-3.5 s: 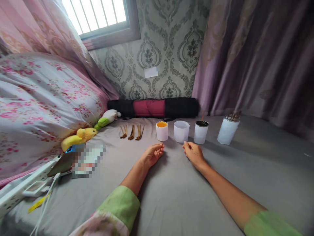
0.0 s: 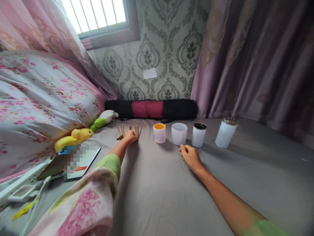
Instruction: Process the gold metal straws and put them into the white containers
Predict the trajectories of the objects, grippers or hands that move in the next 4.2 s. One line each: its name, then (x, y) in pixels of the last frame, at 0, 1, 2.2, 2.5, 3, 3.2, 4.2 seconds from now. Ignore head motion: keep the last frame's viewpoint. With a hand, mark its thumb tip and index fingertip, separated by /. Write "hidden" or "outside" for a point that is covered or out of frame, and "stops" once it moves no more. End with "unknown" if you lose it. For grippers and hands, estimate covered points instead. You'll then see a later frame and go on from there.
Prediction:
gold metal straw: hidden hidden hidden hidden (140, 131) (141, 131) (145, 135)

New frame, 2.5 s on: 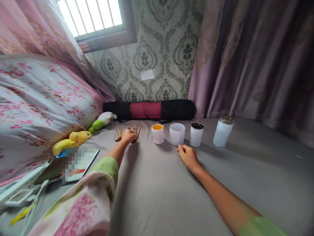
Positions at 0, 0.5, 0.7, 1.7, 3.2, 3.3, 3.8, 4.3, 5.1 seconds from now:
gold metal straw: hidden (138, 132) (139, 132) (143, 136) (158, 129) (160, 129) (169, 131) (171, 144) (179, 146)
right hand: (180, 146)/(177, 151) (179, 146)/(177, 152) (179, 146)/(177, 152) (179, 146)/(178, 152) (178, 146)/(177, 152) (178, 146)/(176, 152) (176, 146)/(173, 148) (171, 149)/(170, 146) (171, 148)/(169, 149)

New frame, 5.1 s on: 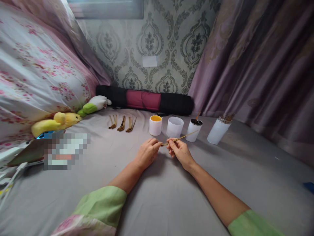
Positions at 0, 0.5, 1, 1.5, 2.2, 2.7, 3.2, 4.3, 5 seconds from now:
gold metal straw: (179, 139) (179, 139) (180, 139) (180, 139) (178, 141) (177, 141) (177, 141) (195, 130) (213, 116)
left hand: (160, 147)/(165, 145) (160, 146)/(163, 146) (161, 149)/(165, 146) (162, 148)/(166, 147) (164, 151)/(168, 150) (163, 151)/(166, 150) (162, 150)/(165, 149) (157, 146)/(160, 144) (156, 145)/(158, 142)
right hand: (170, 140)/(167, 141) (171, 140)/(168, 142) (173, 140)/(170, 141) (172, 141)/(170, 142) (175, 140)/(173, 142) (187, 133)/(183, 136) (194, 130)/(190, 132) (217, 119)/(212, 121) (242, 101)/(235, 104)

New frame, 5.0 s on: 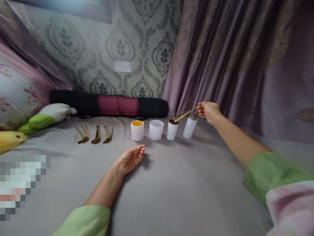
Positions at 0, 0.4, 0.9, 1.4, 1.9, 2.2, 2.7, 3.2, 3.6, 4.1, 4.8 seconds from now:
gold metal straw: (185, 115) (186, 110) (181, 114) (177, 117) (175, 118) (175, 119) (175, 119) (175, 119) (176, 119) hidden hidden
right hand: (202, 102)/(198, 105) (198, 96)/(195, 99) (187, 99)/(185, 103) (180, 106)/(179, 109) (177, 111)/(176, 114) (176, 113)/(175, 115) (175, 112)/(173, 115) (173, 113)/(173, 115) (174, 114)/(173, 116) (178, 112)/(176, 114) (182, 111)/(179, 114)

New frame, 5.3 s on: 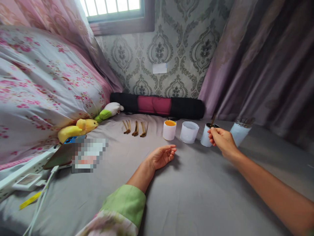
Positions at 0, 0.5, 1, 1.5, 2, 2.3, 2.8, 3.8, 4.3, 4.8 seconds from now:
left hand: (172, 147)/(175, 146) (173, 147)/(175, 146) (173, 148)/(175, 147) (167, 143)/(168, 142) (155, 136)/(154, 136) (149, 131)/(148, 131) (144, 132)/(145, 132) (146, 135)/(147, 134) (146, 135)/(147, 135) (150, 131)/(150, 131)
right hand: (210, 128)/(208, 133) (193, 143)/(191, 148) (193, 145)/(191, 149) stops

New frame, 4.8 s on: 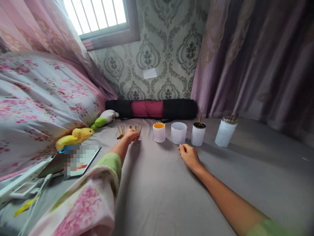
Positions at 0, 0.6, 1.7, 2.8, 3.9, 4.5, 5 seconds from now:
gold metal straw: hidden (141, 132) (147, 136) (151, 128) (170, 131) (176, 142) (182, 142)
left hand: (140, 135)/(140, 135) (144, 135)/(143, 133) (152, 140)/(152, 137) (158, 145)/(160, 142) (162, 150)/(167, 147) (163, 153)/(168, 150) (165, 155)/(169, 154)
right hand: (181, 145)/(178, 150) (181, 146)/(178, 150) (180, 146)/(178, 150) (180, 146)/(178, 150) (178, 145)/(175, 146) (174, 148)/(173, 144) (175, 145)/(173, 147)

